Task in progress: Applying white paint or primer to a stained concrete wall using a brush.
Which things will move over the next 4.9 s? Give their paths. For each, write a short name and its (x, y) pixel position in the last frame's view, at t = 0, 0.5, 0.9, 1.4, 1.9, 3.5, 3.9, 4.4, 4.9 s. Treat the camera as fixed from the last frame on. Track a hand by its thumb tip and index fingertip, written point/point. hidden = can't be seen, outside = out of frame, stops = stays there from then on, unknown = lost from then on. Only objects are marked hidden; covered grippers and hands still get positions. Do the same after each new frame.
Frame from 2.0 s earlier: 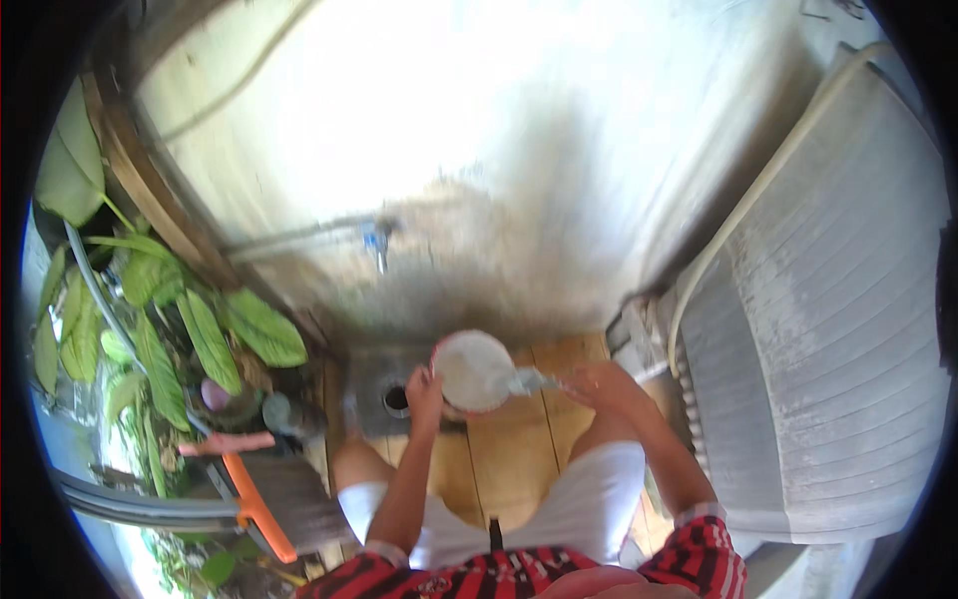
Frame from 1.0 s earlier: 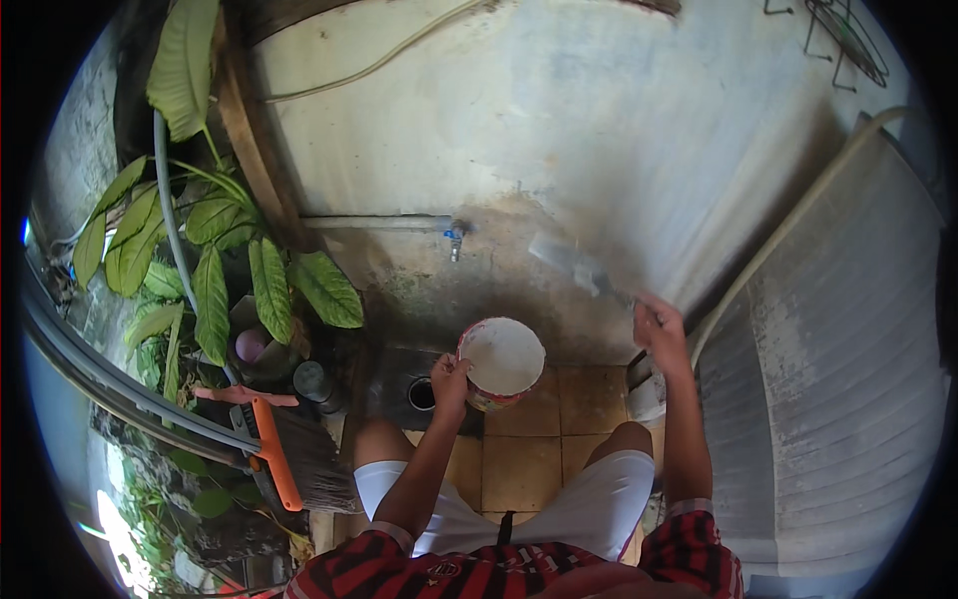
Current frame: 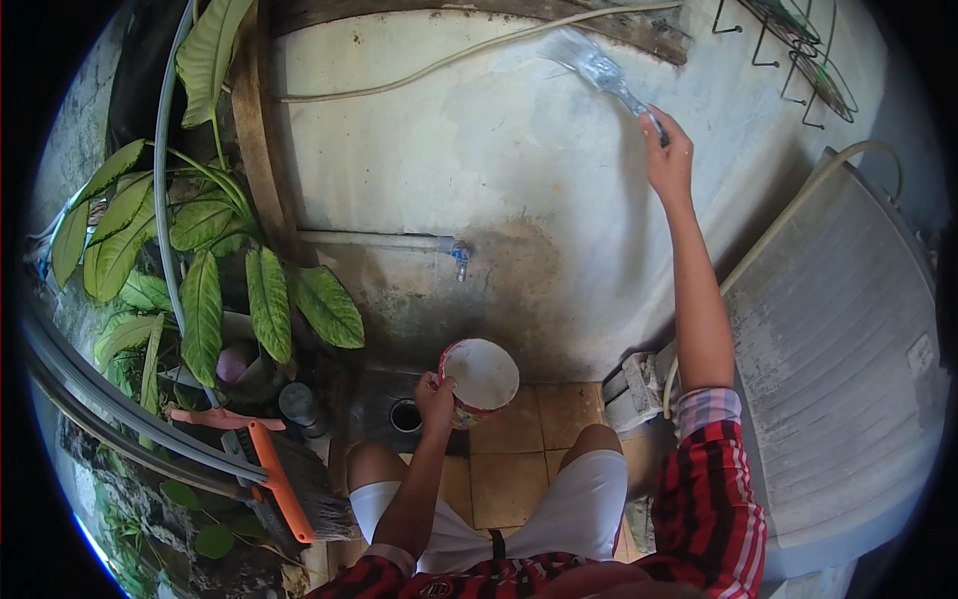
red-rimmed paint bucket: (479, 377) (483, 377) (483, 380) (487, 380) (479, 382) (504, 389) stops
wide paint-covered brush: (605, 75) (553, 100) (626, 150) (603, 134) (583, 142) (648, 227) (713, 207) (400, 172) (613, 214)
left hand: (452, 380)/(445, 385) (455, 379)/(448, 383) (458, 380)/(449, 385) (458, 380)/(449, 385) (458, 382)/(449, 385) (477, 388)/(470, 390) stops
right hand: (642, 119)/(646, 112) (584, 148)/(587, 136) (654, 192)/(657, 183) (646, 176)/(651, 166) (617, 189)/(620, 183) (655, 261)/(657, 267) (706, 249)/(710, 239) (432, 226)/(432, 197) (628, 253)/(628, 254)

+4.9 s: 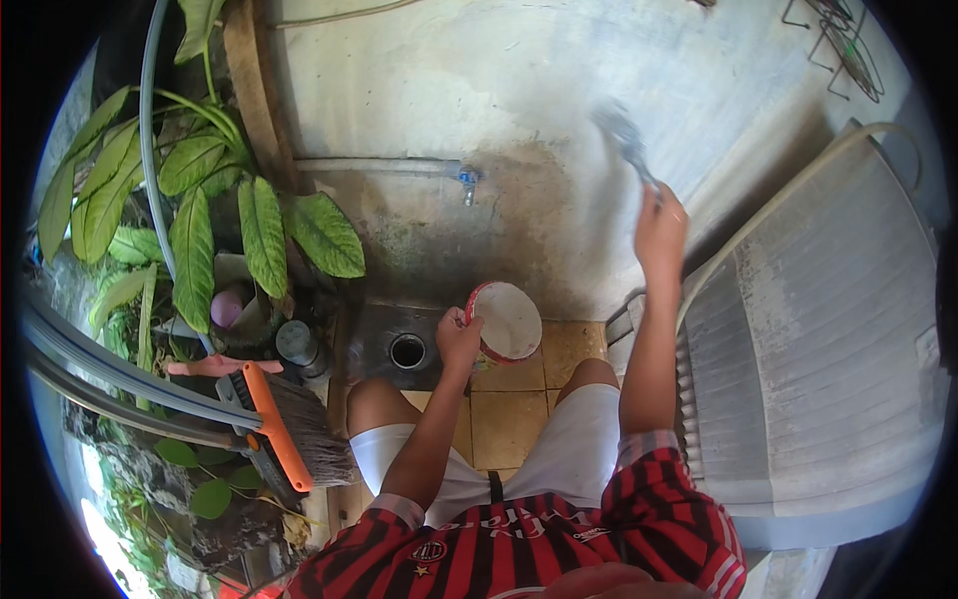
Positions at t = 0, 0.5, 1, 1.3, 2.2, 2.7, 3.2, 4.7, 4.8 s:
red-rimmed paint bucket: (503, 322) (491, 329) (497, 321) (498, 326) (504, 325) (470, 307) (480, 317) stops
wide paint-covered brush: (629, 144) (400, 130) (580, 161) (535, 322) (549, 340) (571, 339) (532, 315) (632, 197) (624, 174)
left hand: (475, 320)/(467, 328) (472, 322)/(464, 328) (472, 319)/(464, 326) (476, 323)/(465, 329) (482, 319)/(470, 324) (445, 311)/(439, 316) (454, 320)/(449, 324) stops
right hand: (643, 185)/(643, 186) (419, 162)/(424, 162) (600, 200)/(603, 195) (579, 322)/(577, 312) (589, 358)/(579, 343) (617, 348)/(603, 334) (583, 321)/(578, 322) (655, 230)/(663, 222) (646, 214)/(652, 205)

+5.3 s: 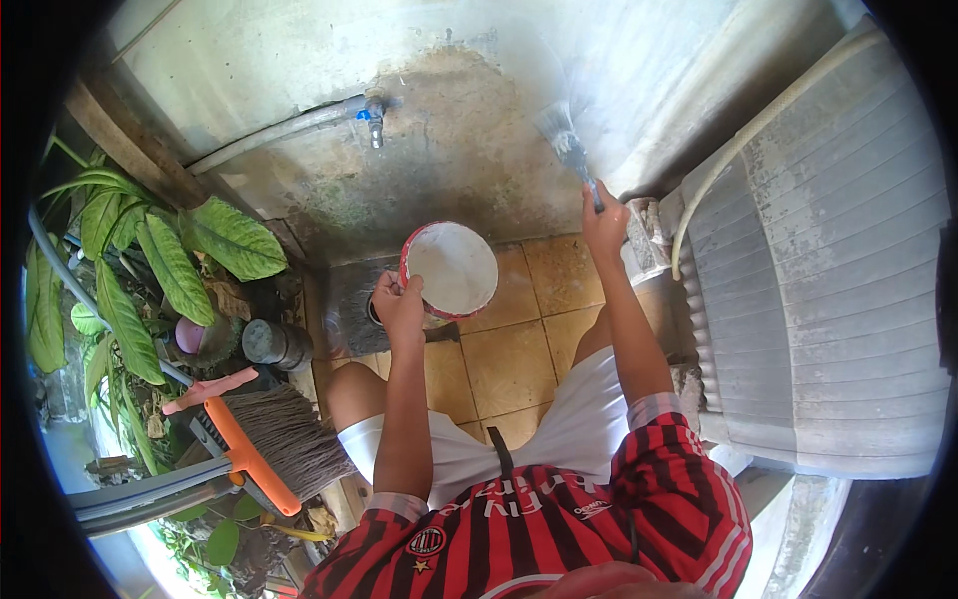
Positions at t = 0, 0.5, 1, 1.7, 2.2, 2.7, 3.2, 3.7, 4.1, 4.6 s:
red-rimmed paint bucket: (449, 270) (452, 267) (456, 262) (469, 273) (464, 270) (470, 275) (477, 273) (471, 262) (469, 276) (477, 375)
wide paint-covered brush: (570, 151) (555, 137) (551, 185) (532, 192) (583, 152) (680, 60) (619, 188) outside (684, 78) outside
left hand: (415, 279)/(406, 284) (418, 277)/(411, 280) (424, 270)/(417, 274) (434, 283)/(426, 284) (431, 278)/(424, 280) (435, 281)/(427, 280) (445, 273)/(437, 274) (443, 265)/(436, 267) (443, 285)/(436, 288) (453, 397)/(445, 403)
right hand: (586, 186)/(590, 182) (559, 173)/(561, 172) (567, 200)/(572, 208) (545, 218)/(549, 217) (608, 179)/(613, 177) (685, 112)/(683, 114) (635, 201)/(637, 214) (764, 50)/(754, 56) (703, 138)/(696, 144) (514, 18)/(521, 10)

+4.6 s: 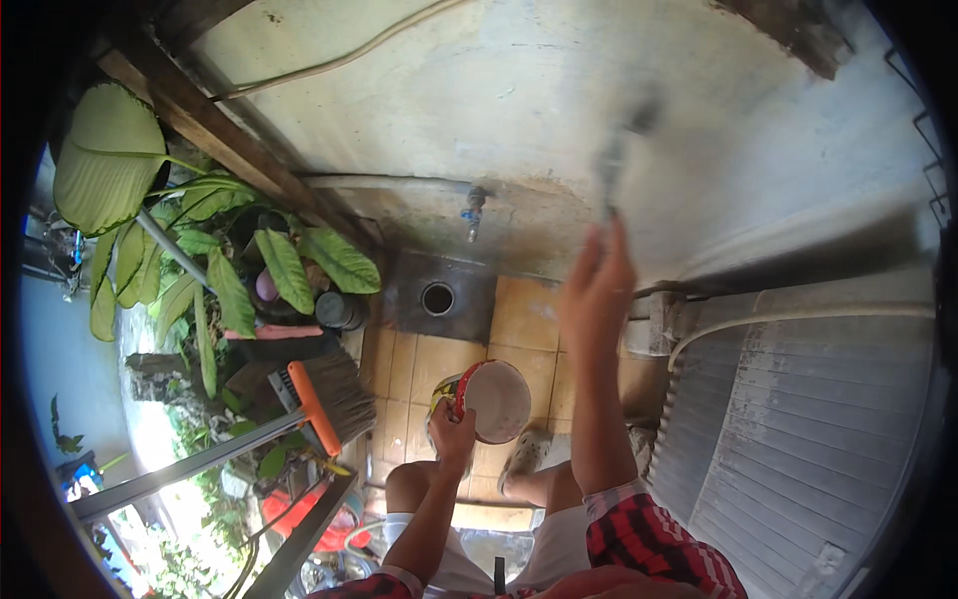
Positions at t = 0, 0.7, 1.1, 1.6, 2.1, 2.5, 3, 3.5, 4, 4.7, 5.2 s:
red-rimmed paint bucket: (488, 401) (433, 441) (420, 443) (427, 447) (461, 445) (490, 447) (499, 452) (503, 467) (515, 462) (525, 437) (511, 418)
wide paint-covered brush: (612, 165) (666, 266) (459, 207) (837, 246) (729, 277) (899, 234) (892, 237) (897, 162) (853, 193) (885, 178) (871, 245)
left hand: (467, 410)/(460, 412) (408, 458)/(400, 466) (395, 457)/(386, 463) (396, 459)/(386, 465) (424, 456)/(412, 463) (451, 457)/(438, 464) (462, 462)/(445, 471) (467, 475)/(451, 487) (477, 470)/(467, 477) (486, 439)/(473, 445) (469, 419)/(457, 422)
right hand: (588, 235)/(602, 211) (649, 308)/(656, 298) (502, 282)/(504, 259) (823, 299)/(813, 292) (732, 312)/(717, 320) (875, 263)/(876, 253) (877, 306)/(865, 298) (891, 214)/(878, 196) (851, 253)/(834, 250) (878, 235)/(863, 227) (851, 276)/(853, 270)

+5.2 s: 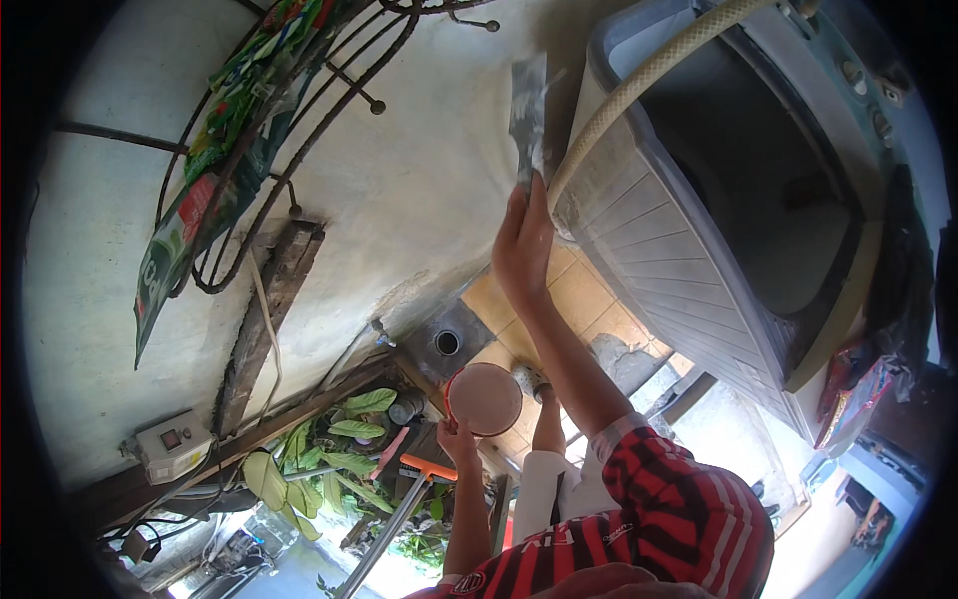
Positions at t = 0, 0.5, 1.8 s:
wide paint-covered brush: (527, 120) (462, 163) (508, 151)
right hand: (519, 188)/(528, 167) (484, 226)/(495, 192) (514, 220)/(503, 208)

